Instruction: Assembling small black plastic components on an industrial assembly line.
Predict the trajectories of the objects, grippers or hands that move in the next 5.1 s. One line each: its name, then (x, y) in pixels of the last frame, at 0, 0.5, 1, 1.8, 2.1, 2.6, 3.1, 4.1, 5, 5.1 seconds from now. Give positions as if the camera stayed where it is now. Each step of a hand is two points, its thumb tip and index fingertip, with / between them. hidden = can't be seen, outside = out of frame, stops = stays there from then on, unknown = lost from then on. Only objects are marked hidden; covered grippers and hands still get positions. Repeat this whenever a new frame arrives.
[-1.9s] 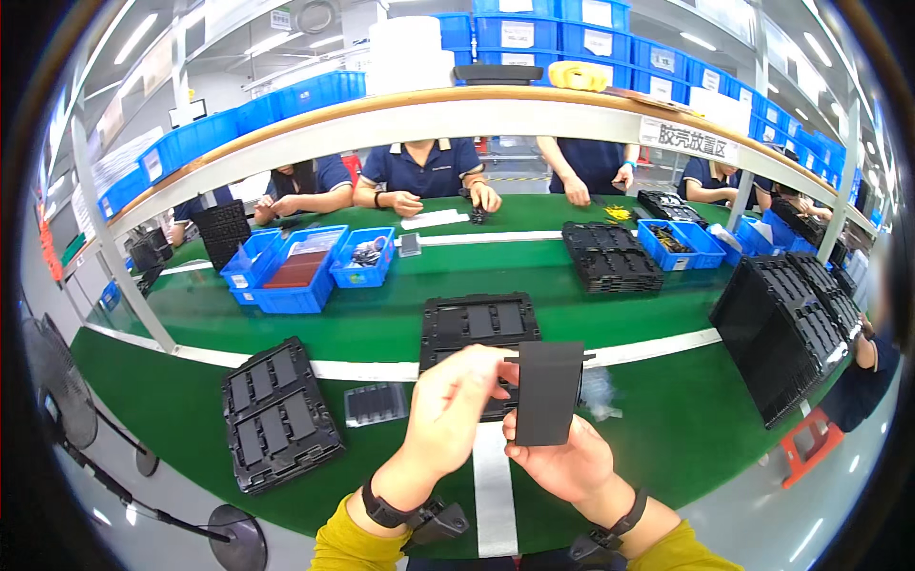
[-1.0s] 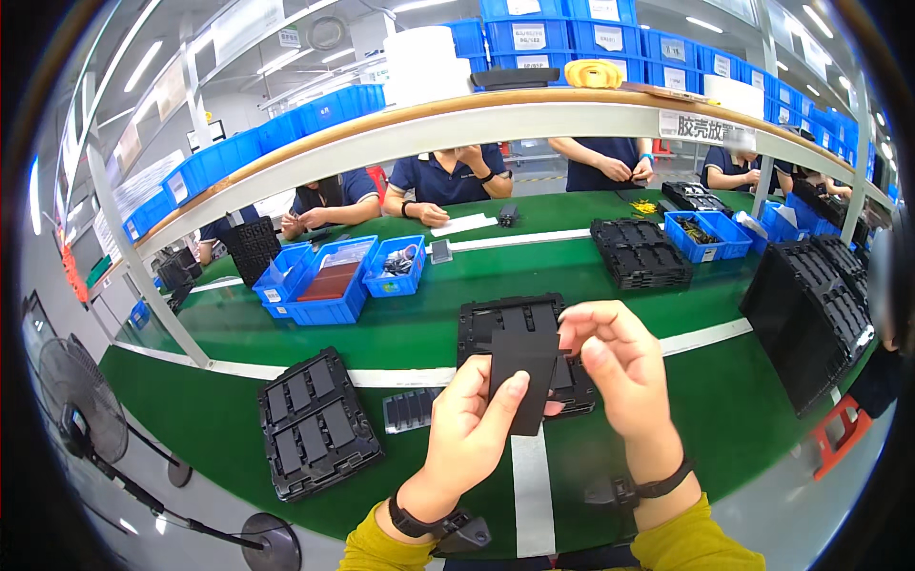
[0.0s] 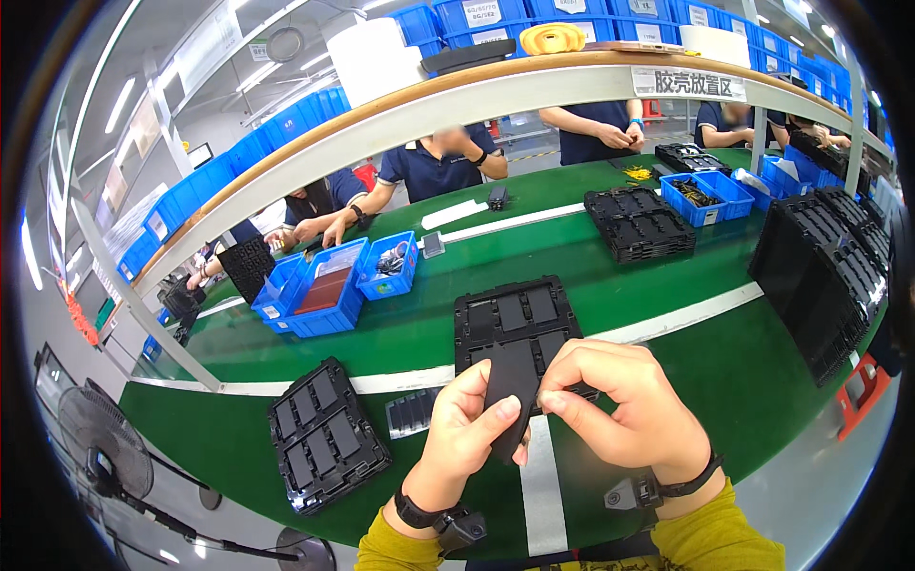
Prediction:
flat black rectangular battery: (510, 400) (513, 405) (520, 402) (487, 396) (482, 386) (482, 393) (504, 381) (515, 385) (489, 382) (487, 382)
left hand: (516, 395)/(515, 393) (512, 412)/(517, 407) (522, 401)/(536, 387) (442, 401)/(403, 282) (478, 373)/(443, 312) (486, 419)/(505, 355) (510, 391)/(518, 331) (522, 402)/(533, 342) (486, 367)/(498, 313) (481, 375)/(492, 318)
right hand: (553, 402)/(558, 396) (545, 413)/(552, 410) (540, 378)/(540, 374) (502, 379)/(525, 428) (510, 387)/(499, 378) (505, 395)/(492, 391) (535, 374)/(541, 365) (549, 372)/(552, 369) (503, 383)/(500, 381) (505, 383)/(503, 385)

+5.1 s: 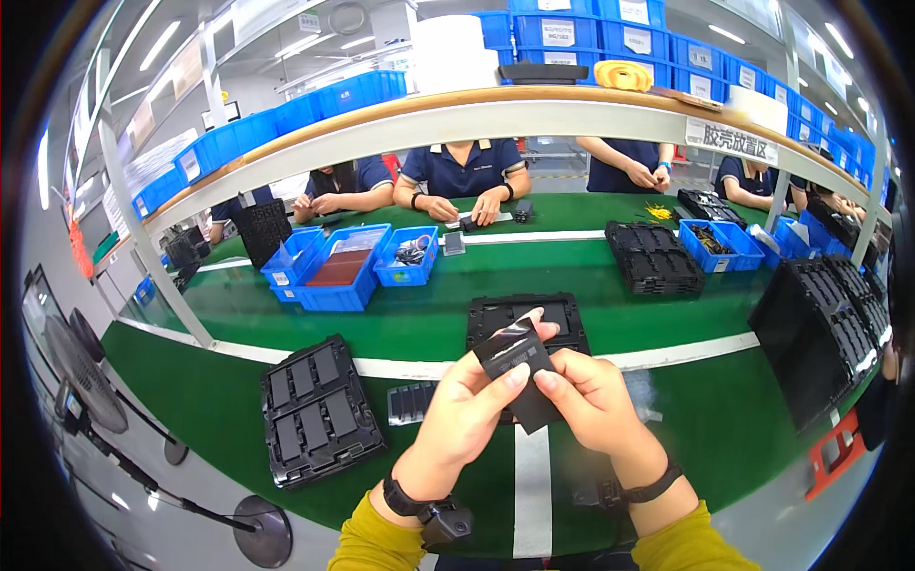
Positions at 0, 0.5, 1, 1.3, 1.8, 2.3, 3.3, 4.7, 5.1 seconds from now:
flat black rectangular battery: (520, 375) (523, 385) (522, 397) (523, 403) (522, 396) (502, 407) (511, 408) (488, 386) (491, 386)
left hand: (522, 367)/(533, 316) (524, 391)/(534, 336) (511, 393)/(531, 344) (524, 399)/(520, 349) (470, 417)/(503, 366) (517, 390)/(520, 376) (501, 386)/(497, 323) (489, 382)/(501, 330) (500, 380)/(509, 325)
right hand: (537, 379)/(532, 381) (538, 385)/(540, 386) (532, 398)/(538, 397) (533, 397)/(537, 398) (534, 394)/(538, 394) (514, 412)/(526, 403) (523, 412)/(524, 404) (513, 405)/(510, 397) (510, 403)/(507, 396)

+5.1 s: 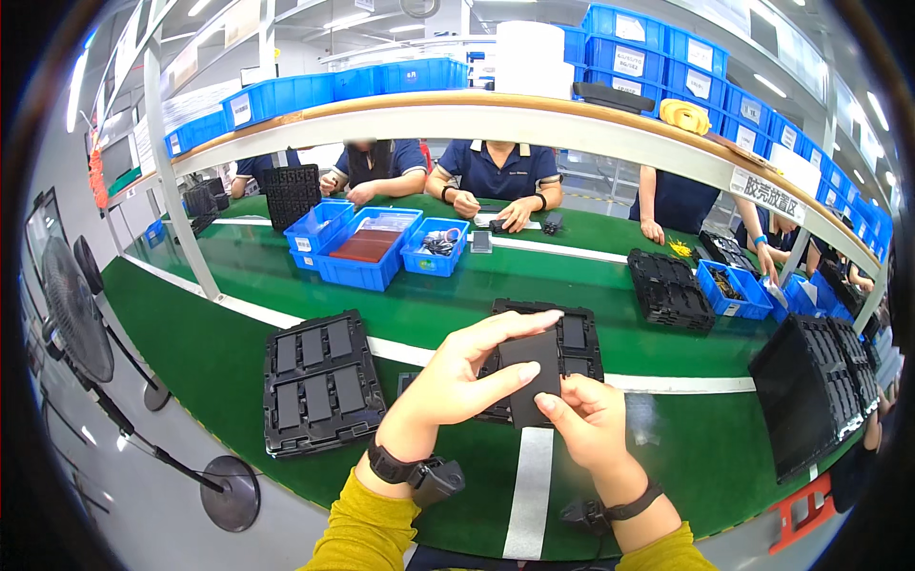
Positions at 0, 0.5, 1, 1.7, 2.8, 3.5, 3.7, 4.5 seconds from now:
flat black rectangular battery: (532, 378) (524, 378) (550, 345) (509, 323) (509, 324) (399, 303) (309, 331) (289, 350)
black six-slot plastic tray: (555, 351) (555, 351) (555, 351) (555, 351) (557, 354) (438, 342) (341, 362) (324, 375)
left hand: (537, 375)/(553, 325) (558, 356)/(565, 335) (531, 333)/(529, 334) (503, 312)/(500, 317) (500, 376)/(474, 344) (385, 364)/(369, 330) (300, 391)/(283, 364) (274, 403)/(265, 382)
right hand: (536, 401)/(534, 393) (527, 399)/(537, 412) (563, 369)/(565, 355) (572, 411)/(591, 387) (558, 412)/(586, 381) (492, 415)/(495, 373) (401, 419)/(393, 377) (369, 427)/(375, 383)

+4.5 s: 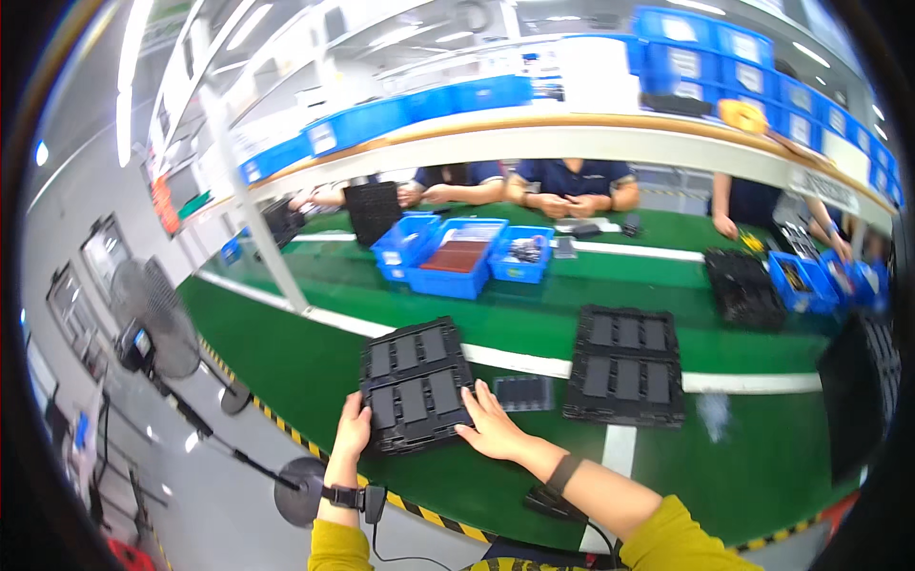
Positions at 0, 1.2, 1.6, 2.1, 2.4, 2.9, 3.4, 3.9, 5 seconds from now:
left hand: (364, 408)/(355, 389) (518, 371)/(528, 374) (500, 368)/(498, 371) (502, 376)/(500, 373) (491, 380)/(490, 373) (504, 384)/(499, 363) (518, 393)/(503, 368) (519, 393)/(502, 370) (578, 425)/(577, 392)
right hand: (458, 429)/(466, 387) outside outside outside outside unknown

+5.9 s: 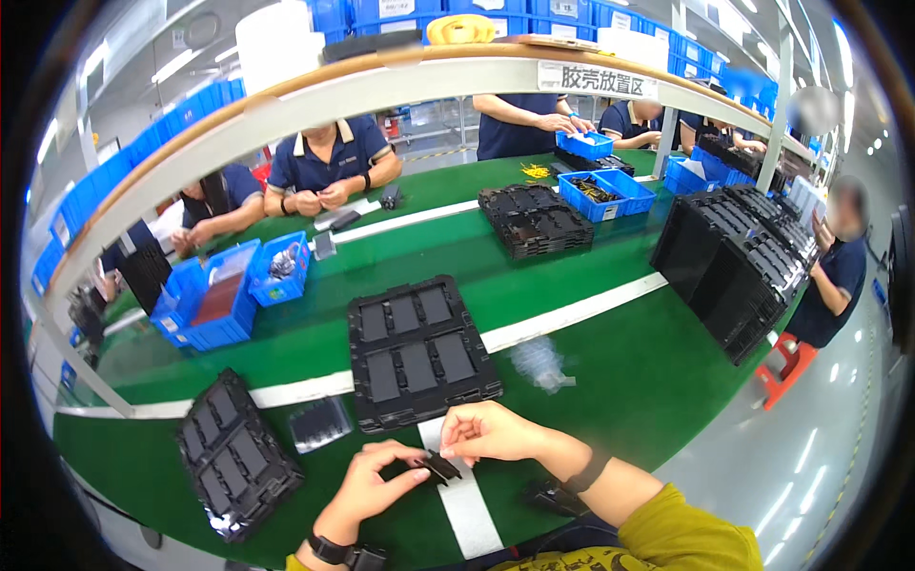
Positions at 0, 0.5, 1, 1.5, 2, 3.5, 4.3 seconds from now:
black adhesive film piece: (437, 468) (443, 494) (441, 468) (450, 487) (448, 481) (437, 485) (438, 477)
left hand: (426, 474)/(420, 455) (432, 481)/(430, 479) (430, 468)/(429, 456) (447, 479)/(446, 468) (436, 481)/(436, 466) (441, 472)/(443, 452) (433, 455)/(427, 432)
right hand: (445, 452)/(448, 445) (449, 463)/(446, 456) (440, 450)/(443, 444) (454, 461)/(452, 451) (436, 463)/(439, 454) (541, 355)/(550, 353) (472, 371)/(483, 360)

